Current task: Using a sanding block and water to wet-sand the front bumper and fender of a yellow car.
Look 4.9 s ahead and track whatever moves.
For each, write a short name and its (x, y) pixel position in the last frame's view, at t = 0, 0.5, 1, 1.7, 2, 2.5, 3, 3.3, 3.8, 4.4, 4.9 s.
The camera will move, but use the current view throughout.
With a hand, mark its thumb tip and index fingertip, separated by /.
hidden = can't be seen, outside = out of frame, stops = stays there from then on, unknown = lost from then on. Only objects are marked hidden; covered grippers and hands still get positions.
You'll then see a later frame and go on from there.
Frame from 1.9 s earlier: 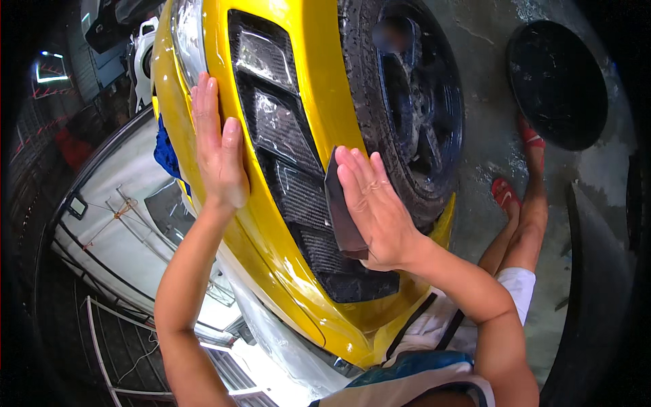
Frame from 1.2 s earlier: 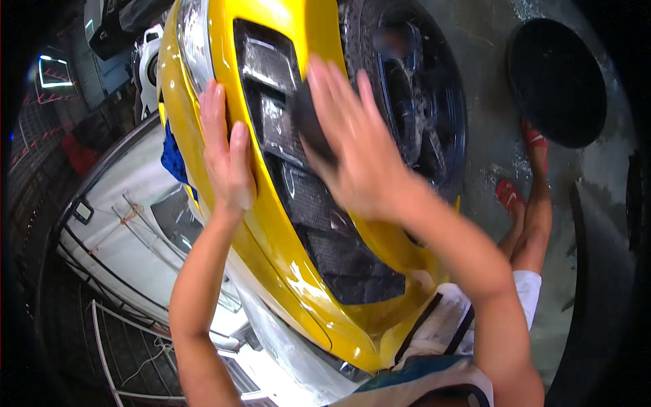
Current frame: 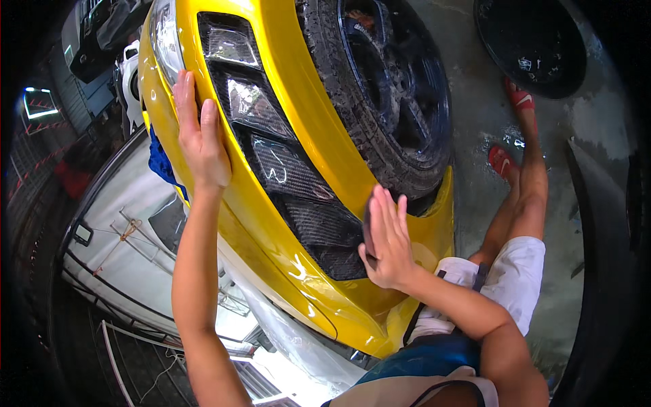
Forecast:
dark gray sandpaper sanding pad: (371, 226) (320, 164) (355, 225) (304, 134) (273, 33) (272, 63) (305, 156) (351, 214) (391, 245) (403, 247) (389, 225)
right hand: (357, 237)/(366, 184) (322, 187)/(311, 118) (345, 225)/(352, 170) (295, 155)/(316, 88) (258, 55)/(292, 5) (257, 77)/(289, 34) (297, 177)/(315, 105) (348, 222)/(361, 169) (386, 256)/(403, 217) (390, 260)/(412, 224) (376, 240)/(397, 202)

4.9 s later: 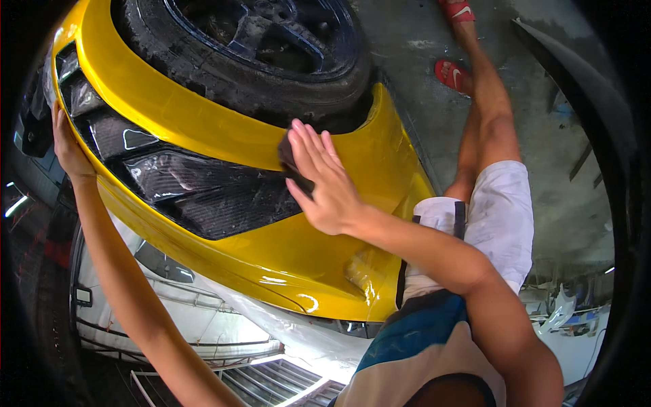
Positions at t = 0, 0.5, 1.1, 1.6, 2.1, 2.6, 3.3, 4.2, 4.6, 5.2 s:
dark gray sandpaper sanding pad: (294, 161) (357, 138) (332, 166) (321, 187) (295, 183) (234, 158) (198, 78) (232, 62) (206, 76) (208, 88)
left hand: (56, 118)/(62, 98) (60, 119)/(61, 101) (64, 117)/(65, 97) (71, 114)/(68, 96) (71, 119)/(67, 97) (69, 120)/(63, 101) (77, 102)/(73, 91) stops
right hand: (288, 185)/(291, 129) (343, 135)/(357, 122) (325, 181)/(331, 136) (324, 201)/(293, 157) (309, 199)/(264, 155) (249, 177)/(198, 127) (203, 109)/(158, 78) (193, 95)/(217, 87) (172, 109)/(189, 89) (173, 110)/(189, 100)

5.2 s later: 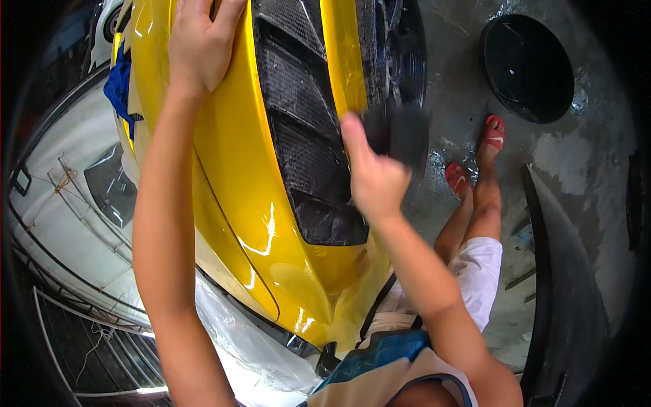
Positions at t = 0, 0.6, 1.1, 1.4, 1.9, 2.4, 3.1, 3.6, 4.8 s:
dark gray sandpaper sanding pad: (395, 134) (393, 103) (389, 13) (388, 12) outside outside outside outside outside
left hand: outside outside outside outside outside (253, 0)/outside (255, 5)/outside unknown
right hand: (349, 117)/(361, 119) (350, 80)/(361, 84) (335, 10)/(348, 15) (332, 15)/(349, 22) outside outside outside outside outside

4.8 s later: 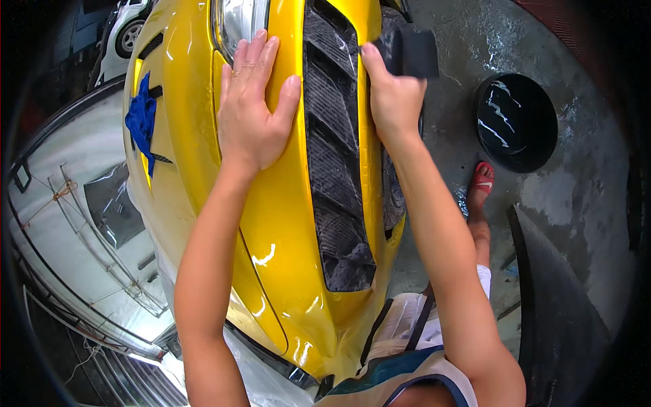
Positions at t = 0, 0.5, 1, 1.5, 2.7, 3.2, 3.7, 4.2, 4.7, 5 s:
dark gray sandpaper sanding pad: (406, 54) (399, 83) (396, 104) (402, 201) (401, 227) (403, 153) (402, 210) (399, 167) (401, 243) (400, 248)
left hand: (297, 81)/(277, 40) (293, 71)/(277, 32) (289, 67)/(269, 33) (290, 65)/(270, 32) (279, 45)/(266, 19) (275, 49)/(266, 22) (292, 62)/(271, 31) (280, 52)/(261, 25) (274, 35)/(261, 9) (284, 39)/(271, 6)
right hand: (374, 33)/(372, 46) (362, 79)/(373, 80) (363, 109)/(371, 109) (369, 174)/(375, 173) (366, 212)/(370, 211) (357, 154)/(363, 147) (368, 190)/(376, 183) (359, 171)/(361, 173) (375, 231)/(375, 229) (376, 235)/(375, 223)

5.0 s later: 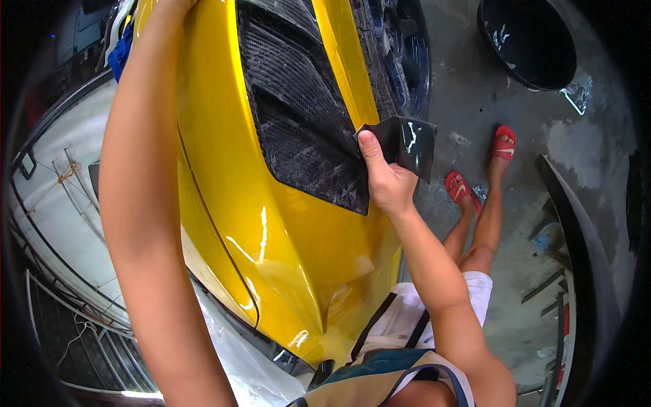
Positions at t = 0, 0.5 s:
dark gray sandpaper sanding pad: (402, 144) (377, 57)
right hand: (361, 120)/(361, 111) (339, 83)/(348, 76)

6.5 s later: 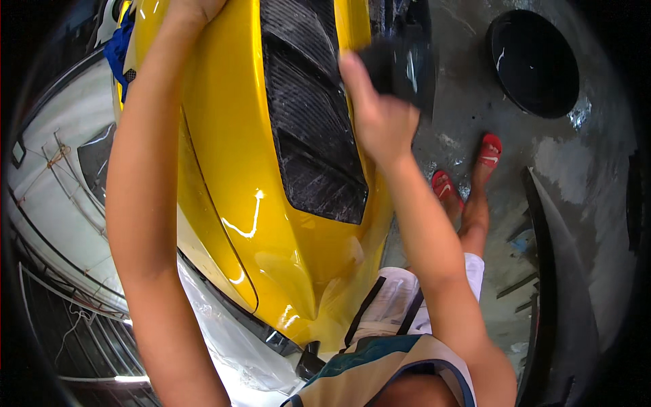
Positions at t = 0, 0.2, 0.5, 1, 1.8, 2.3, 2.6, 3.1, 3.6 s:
dark gray sandpaper sanding pad: (394, 71) (469, 16) (523, 67) (495, 82) (527, 63) (515, 62) (531, 76) (401, 111) (544, 93)
left hand: outside outside outside outside outside (377, 234)/(370, 209) (413, 228)/(404, 210) (370, 172)/(370, 140) outside
right hand: (336, 83)/(350, 65) (436, 4)/(428, 4) (513, 76)/(513, 77) (498, 80)/(492, 78) (529, 58)/(504, 45) (506, 71)/(508, 78) (533, 91)/(534, 92) (393, 125)/(382, 140) (545, 88)/(524, 81)

